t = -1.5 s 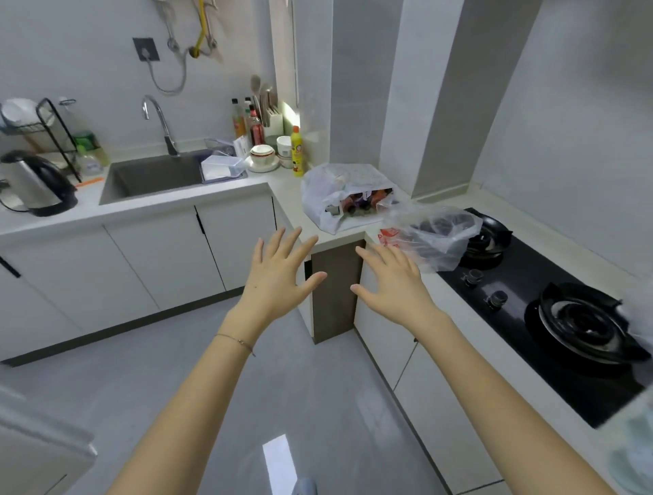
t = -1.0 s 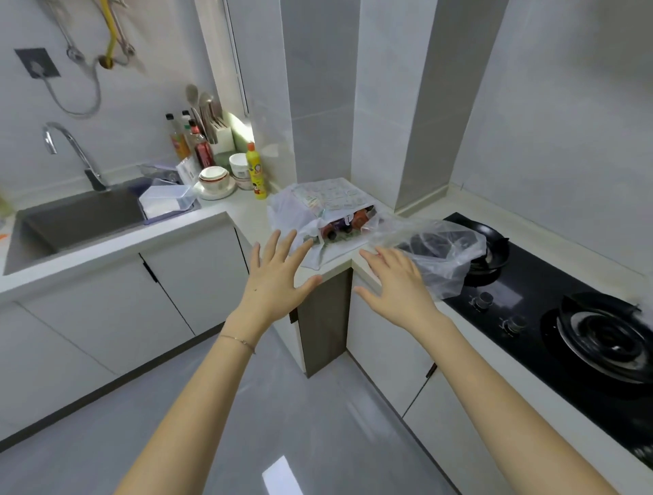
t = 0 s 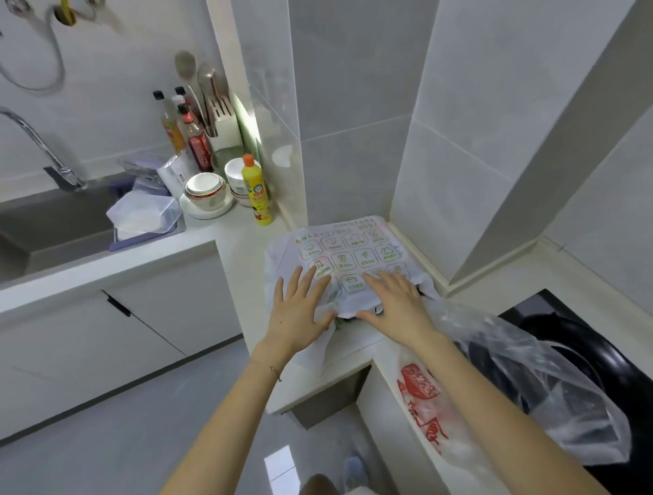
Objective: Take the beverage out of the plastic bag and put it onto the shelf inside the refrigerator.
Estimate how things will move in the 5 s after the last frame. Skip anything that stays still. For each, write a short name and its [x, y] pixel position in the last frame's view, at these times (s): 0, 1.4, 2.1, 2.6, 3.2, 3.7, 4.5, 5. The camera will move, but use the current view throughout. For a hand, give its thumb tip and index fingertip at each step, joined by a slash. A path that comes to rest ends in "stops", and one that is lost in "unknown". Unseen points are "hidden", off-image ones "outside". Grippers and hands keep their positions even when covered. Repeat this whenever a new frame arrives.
orange drink bottle with black cap: hidden [331, 276] [331, 276] [331, 273] [333, 252] [255, 257] [259, 313] [257, 315]
left hand: [334, 308]/[326, 272] [319, 253]/[321, 257] [328, 284]/[328, 257] [324, 288]/[328, 252] [347, 255]/[339, 233] [270, 256]/[250, 234] [273, 315]/[249, 301] [277, 311]/[242, 291]
right hand: [356, 309]/[365, 269] [346, 250]/[349, 254] [337, 264]/[344, 263] [329, 285]/[342, 289] [359, 246]/[362, 236] [294, 277]/[298, 244] [320, 298]/[325, 273] [316, 306]/[303, 286]

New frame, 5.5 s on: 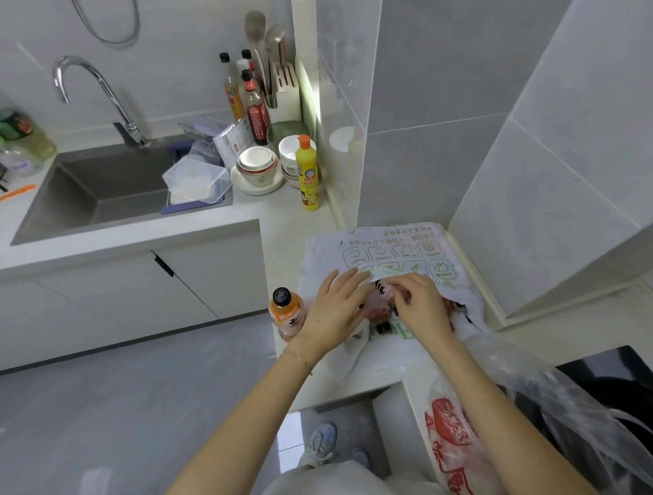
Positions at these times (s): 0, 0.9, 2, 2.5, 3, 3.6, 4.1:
orange drink bottle with black cap: [289, 315] [289, 315] [289, 315] [289, 315] [289, 315] [287, 315] [272, 357]
pink drink bottle with black cap: [381, 298] [381, 298] [415, 288] [402, 309] [360, 338] [347, 334] [350, 349]
left hand: [364, 307]/[369, 289] [345, 279]/[363, 256] [417, 300]/[416, 263] [421, 331]/[407, 288] [344, 325]/[337, 293] [304, 331]/[279, 294] [292, 373]/[268, 336]
right hand: [398, 291]/[386, 280] [386, 308]/[408, 278] [424, 295]/[437, 281] [396, 342]/[414, 290] [344, 365]/[362, 320] [322, 362]/[341, 322] [315, 388]/[341, 342]

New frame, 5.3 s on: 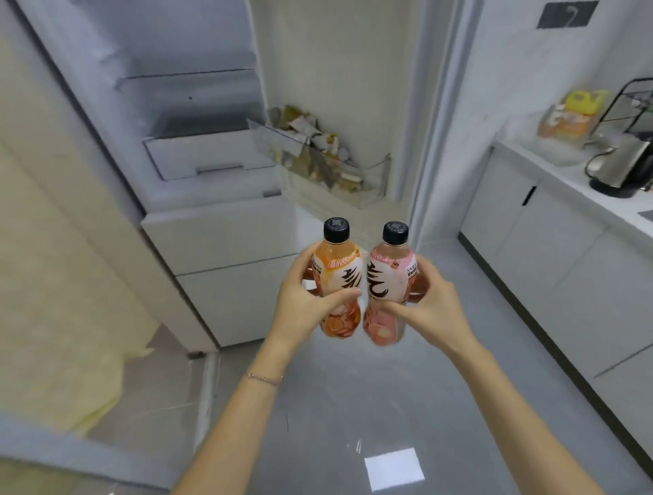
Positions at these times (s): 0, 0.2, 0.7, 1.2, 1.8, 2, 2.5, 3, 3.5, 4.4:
orange drink bottle with black cap: [338, 281] [227, 255] [132, 170] [121, 89] [113, 34] [111, 22] [123, 24] [131, 23] [130, 27] [142, 45]
pink drink bottle with black cap: [390, 285] [292, 260] [187, 166] [172, 94] [148, 40] [148, 30] [164, 35] [168, 40] [172, 47] [184, 59]
left hand: [357, 295]/[334, 247] [248, 263]/[223, 230] [149, 173]/[125, 144] [132, 92]/[107, 63] [120, 30]/[102, 6] [123, 26]/outside [143, 38]/[113, 8] [150, 38]/[124, 6] [141, 31]/[131, 12] [163, 62]/[147, 38]
right hand: [379, 309]/[395, 262] [281, 282]/[296, 241] [176, 183]/[192, 150] [163, 106]/[172, 80] [141, 47]/[148, 24] [140, 38]/[148, 14] [153, 39]/[166, 22] [156, 43]/[168, 27] [162, 48]/[174, 33] [176, 64]/[184, 47]

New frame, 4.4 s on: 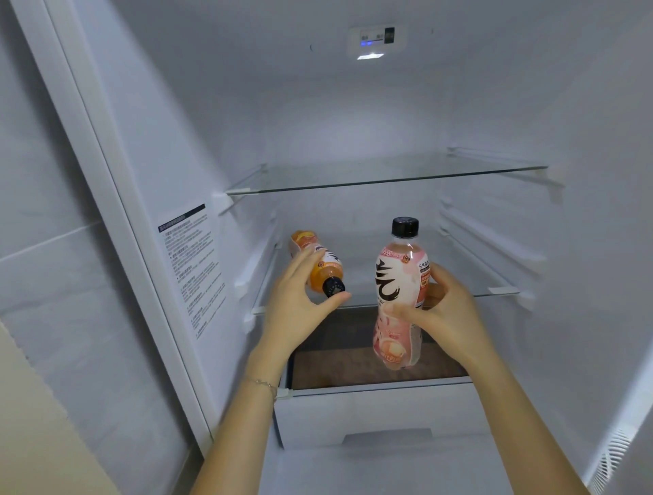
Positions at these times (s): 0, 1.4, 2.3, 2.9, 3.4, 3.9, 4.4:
orange drink bottle with black cap: [318, 262] [289, 239] [287, 239] [287, 239] [290, 230] [290, 236] [289, 241]
pink drink bottle with black cap: [401, 295] [376, 259] [347, 244] [351, 254] [328, 239] stops
left hand: [350, 290]/[324, 245] [317, 250]/[304, 232] [347, 241]/[343, 225] [361, 284]/[344, 239] [335, 262]/[299, 233] [326, 263]/[293, 233] [337, 274]/[310, 239]
right hand: [384, 306]/[400, 270] [361, 277]/[380, 236] [337, 271]/[354, 212] [354, 294]/[355, 241] [332, 275]/[333, 228] [324, 271]/[325, 227] [349, 277]/[369, 233]

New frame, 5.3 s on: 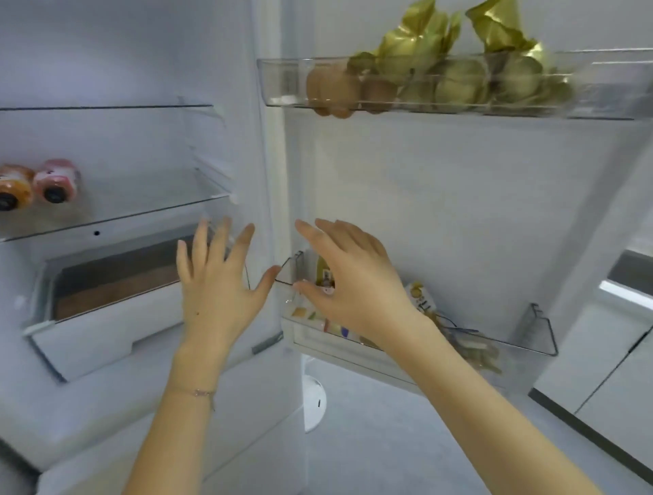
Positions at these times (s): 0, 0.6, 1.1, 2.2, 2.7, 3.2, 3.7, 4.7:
left hand: [275, 264]/[248, 228] outside/[616, 296] outside outside outside outside outside outside
right hand: [298, 282]/[302, 222] outside outside outside outside outside outside outside

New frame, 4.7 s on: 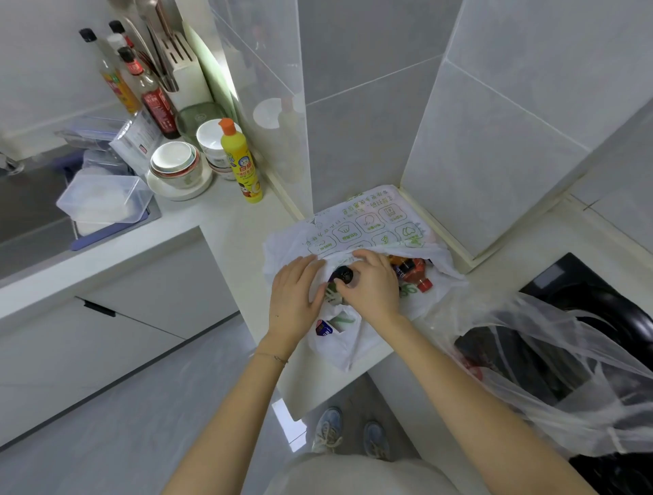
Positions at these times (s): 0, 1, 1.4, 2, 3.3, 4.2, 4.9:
purple drink bottle with black cap: [341, 279] [351, 270] [321, 257] [268, 331] stops
white printed plastic bag: [357, 255] [367, 265] [367, 265] [367, 265] [362, 261] [361, 266] [361, 258]
left hand: [324, 281]/[322, 263] [371, 284]/[357, 251] [343, 261]/[316, 232] [287, 334]/[257, 320] [336, 313]/[339, 297] [328, 326]/[321, 317] [326, 350]/[317, 317]
right hand: [336, 280]/[348, 272] [354, 267]/[358, 247] [343, 263]/[344, 224] [329, 326]/[327, 285] [350, 318]/[344, 298] [350, 330]/[351, 314] [320, 350]/[331, 338]

